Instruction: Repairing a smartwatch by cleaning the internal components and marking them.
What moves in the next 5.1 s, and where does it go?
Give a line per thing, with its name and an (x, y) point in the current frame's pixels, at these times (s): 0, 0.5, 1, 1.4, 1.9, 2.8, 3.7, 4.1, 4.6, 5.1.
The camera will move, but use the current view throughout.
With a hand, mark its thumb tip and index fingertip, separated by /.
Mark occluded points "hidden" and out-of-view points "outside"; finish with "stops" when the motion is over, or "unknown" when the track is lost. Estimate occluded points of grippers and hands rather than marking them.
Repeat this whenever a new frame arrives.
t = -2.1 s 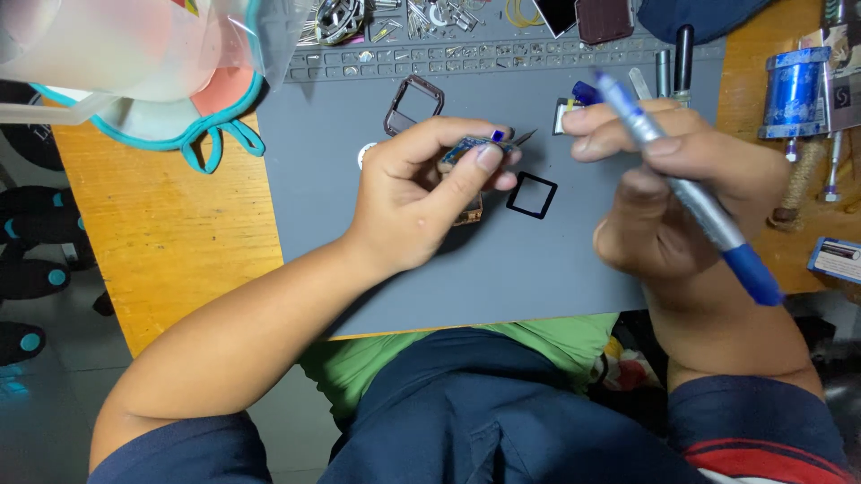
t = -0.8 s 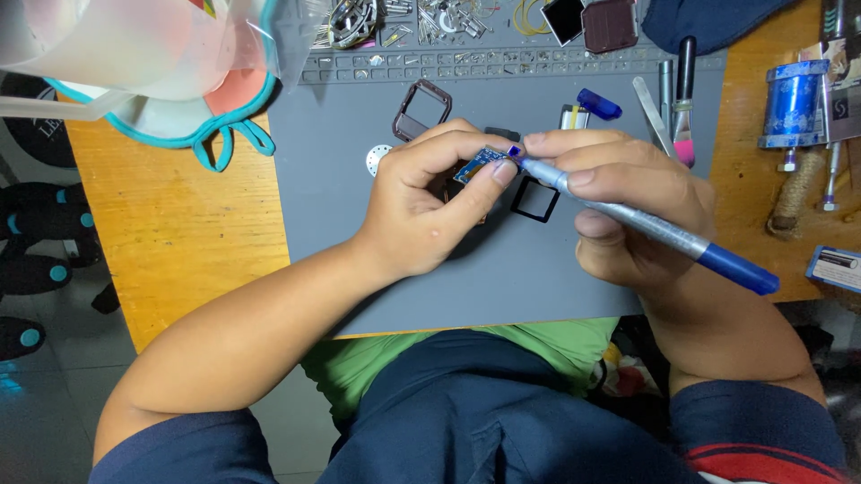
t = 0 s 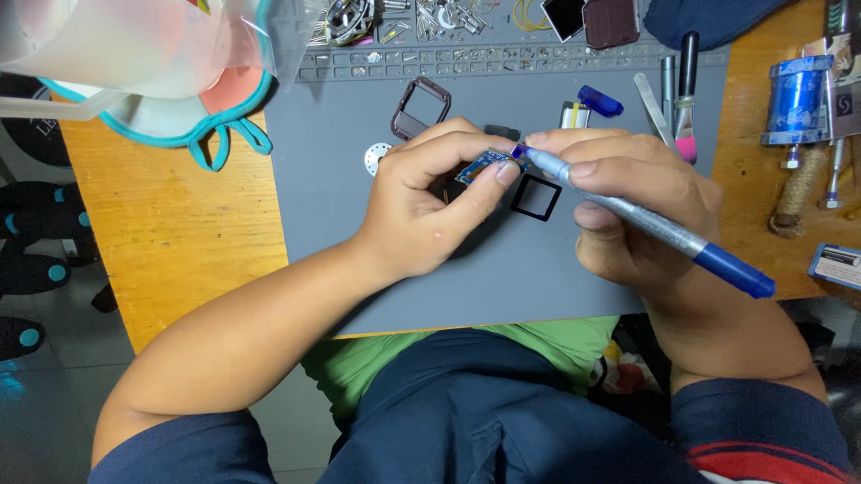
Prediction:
blue and silver marker pen: (646, 222) (650, 229) (652, 227) (753, 173) outside (792, 130) (538, 170) (520, 192) (529, 185) (667, 160)
blue circuit board: (484, 164) (483, 165) (485, 164) (493, 151) (521, 125) (508, 99) stops
tiny copper and purple watch button: hidden hidden hidden hidden hidden hidden (484, 167) (478, 178) (518, 174) (571, 170)
left hand: (510, 168)/(519, 152) (509, 168)/(519, 152) (509, 170)/(521, 154) (505, 161)/(521, 138) (522, 138)/(538, 83) (455, 182)/(461, 161) (479, 176)/(485, 171) (470, 181)/(482, 180) (480, 179)/(490, 181) (500, 194)/(498, 157)
right hand: (586, 214)/(583, 177) (586, 220)/(583, 183) (588, 218)/(589, 181) (700, 158)/(707, 116) (829, 127)/(828, 76) (753, 123)/(761, 78) (485, 173)/(502, 172) (494, 187)/(488, 183) (503, 186)/(497, 196) (567, 172)/(621, 166)

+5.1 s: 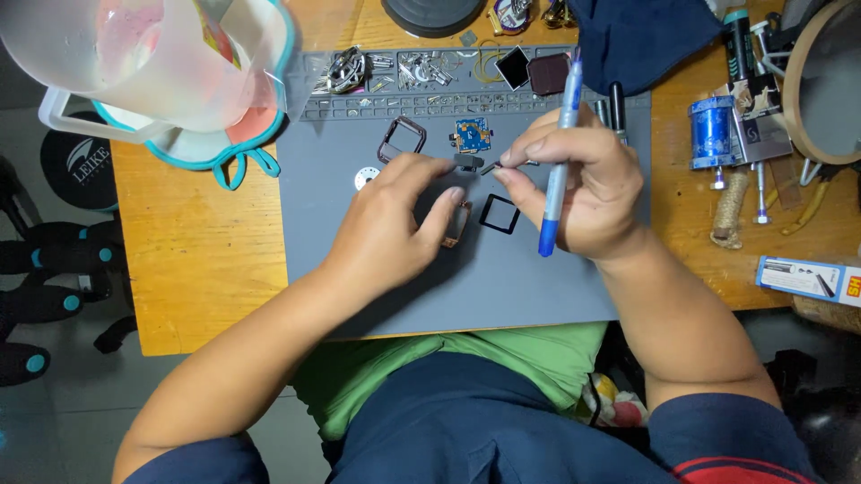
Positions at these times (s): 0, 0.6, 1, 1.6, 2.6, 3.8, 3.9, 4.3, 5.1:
blue and silver marker pen: (561, 153) (511, 179) (612, 77) (509, 184) (568, 195) (551, 217) stops
tiny copper and purple watch button: (496, 164) (461, 178) (437, 153) (457, 186) (446, 180) (452, 189) stops
left hand: (455, 194)/(455, 167) (458, 187)/(471, 177) (430, 164)/(439, 151) (454, 194)/(470, 186) (441, 192)/(448, 172) (445, 197)/(453, 178) (446, 197)/(453, 177) (447, 198)/(454, 179) (450, 204)/(454, 182)
right hand: (497, 169)/(527, 156) (465, 180)/(475, 185) (579, 92)/(594, 62) (462, 191)/(480, 187) (533, 201)/(531, 174) (502, 216)/(500, 197) stops

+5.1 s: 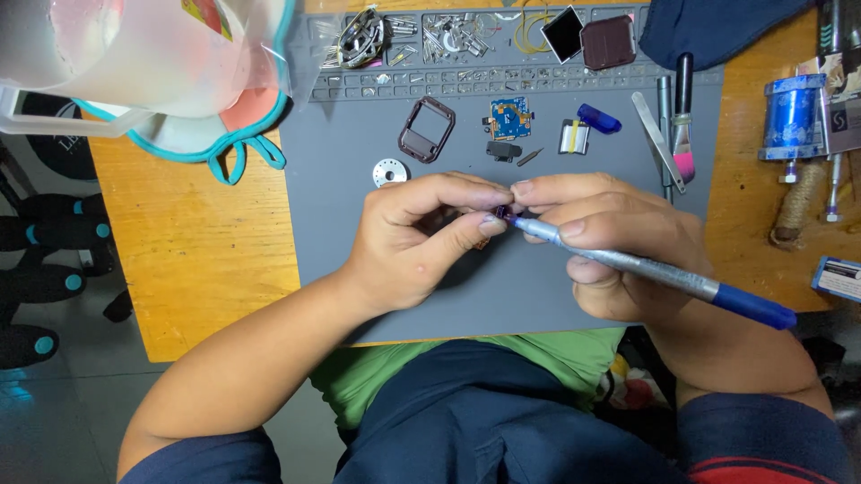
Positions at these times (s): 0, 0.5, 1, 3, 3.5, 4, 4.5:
blue and silver marker pen: (650, 270) (653, 272) (650, 273) hidden hidden (838, 72) (673, 242)
tiny copper and purple watch button: (502, 212) (502, 213) (501, 213) (508, 243) (510, 240) (496, 210) (487, 197)
left hand: (494, 226)/(501, 200) (494, 228)/(501, 202) (494, 228)/(500, 202) (506, 250)/(516, 236) (507, 247)/(517, 232) (489, 225)/(498, 203) (484, 216)/(490, 189)

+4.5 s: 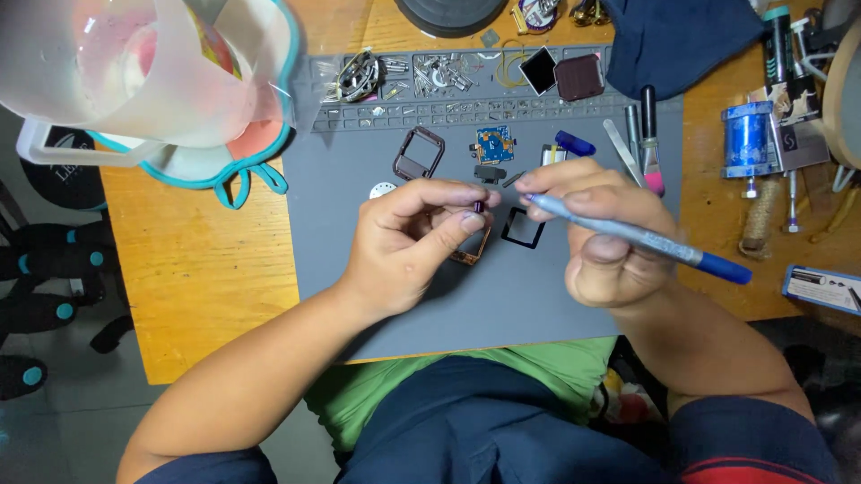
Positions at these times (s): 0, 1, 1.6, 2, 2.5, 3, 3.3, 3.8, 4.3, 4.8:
blue and silver marker pen: (638, 237) (602, 244) (606, 245) (605, 247) (604, 245) (605, 246) (606, 247) (610, 250) stops
tiny copper and purple watch button: (479, 207) (487, 213) (488, 217) (488, 217) (488, 215) (489, 216) (490, 217) (488, 220) stops
right hand: (608, 245)/(572, 205) (547, 240)/(537, 218) (549, 240)/(540, 218) (549, 244)/(542, 222) (546, 241)/(539, 215) (546, 241)/(538, 215) (547, 245)/(539, 219) (557, 251)/(545, 225) stops

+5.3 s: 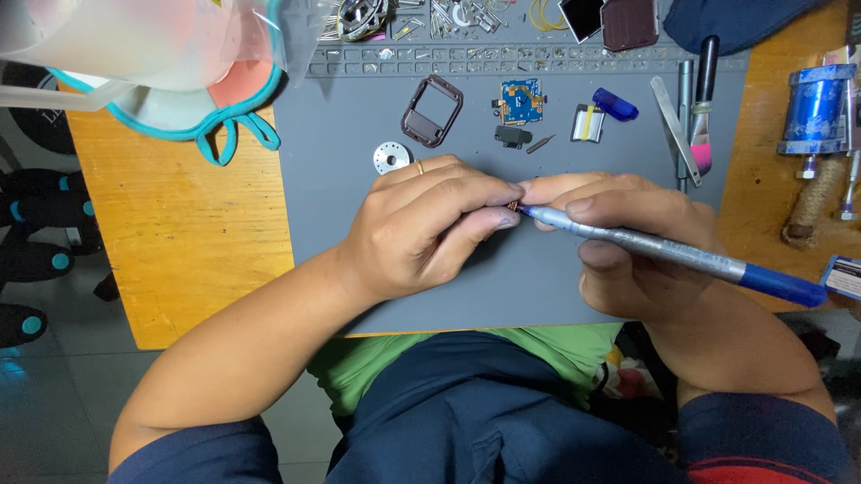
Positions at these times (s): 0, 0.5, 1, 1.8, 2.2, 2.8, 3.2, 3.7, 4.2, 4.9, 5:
blue and silver marker pen: (671, 251) (675, 253) (673, 253) (682, 245) (589, 255) (596, 248) (580, 262) (572, 263) (699, 260) (691, 275) (691, 271)
tiny copper and purple watch button: (514, 206) (515, 211) (514, 209) (511, 205) (524, 218) (531, 222) (528, 228) stops
left hand: (505, 211)/(513, 192) (505, 214)/(512, 200) (505, 216)/(512, 201) (501, 206)/(508, 194) (513, 225)/(520, 222) (514, 236)/(528, 199) (514, 245)/(526, 225) (515, 242)/(520, 230) (518, 239)/(517, 218) stops
right hand: (596, 250)/(581, 214) (599, 252)/(584, 216) (594, 248)/(585, 219) (628, 229)/(631, 203) (535, 230)/(571, 241) (542, 229)/(581, 234) (541, 247)/(558, 250) (559, 250)/(554, 250) (614, 263)/(601, 222) (593, 268)/(578, 239) (593, 263)/(582, 235)

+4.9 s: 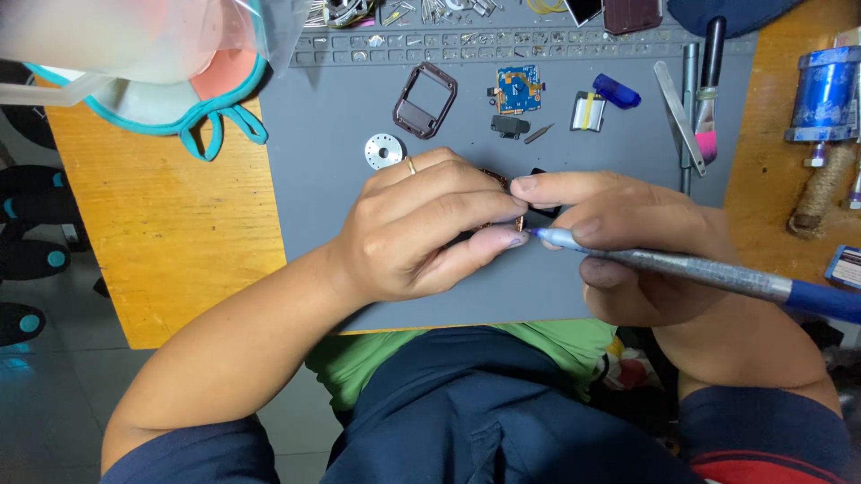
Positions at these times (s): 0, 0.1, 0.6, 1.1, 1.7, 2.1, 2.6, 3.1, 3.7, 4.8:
blue and silver marker pen: (700, 270) (699, 266) (701, 263) (698, 265) (703, 252) (725, 258) (654, 296) (648, 296) (724, 215) (693, 129)
tiny copper and purple watch button: (519, 223) (519, 223) (521, 224) (519, 222) (522, 225) (492, 180) (502, 203) (506, 207) (514, 201) hidden
left hand: (516, 231)/(519, 209) (515, 230)/(518, 208) (514, 229)/(518, 208) (515, 231)/(520, 206) (516, 231)/(519, 210) (479, 197)/(495, 179) (483, 214)/(515, 202) (491, 221)/(519, 208) (520, 205)/(516, 191) (482, 209)/(463, 200)
right hand: (595, 263)/(579, 232) (595, 258)/(583, 228) (599, 253)/(586, 227) (594, 254)/(582, 229) (604, 249)/(584, 225) (630, 248)/(630, 212) (580, 281)/(576, 243) (573, 282)/(566, 243) (663, 181)/(665, 152) (647, 108)/(668, 75)

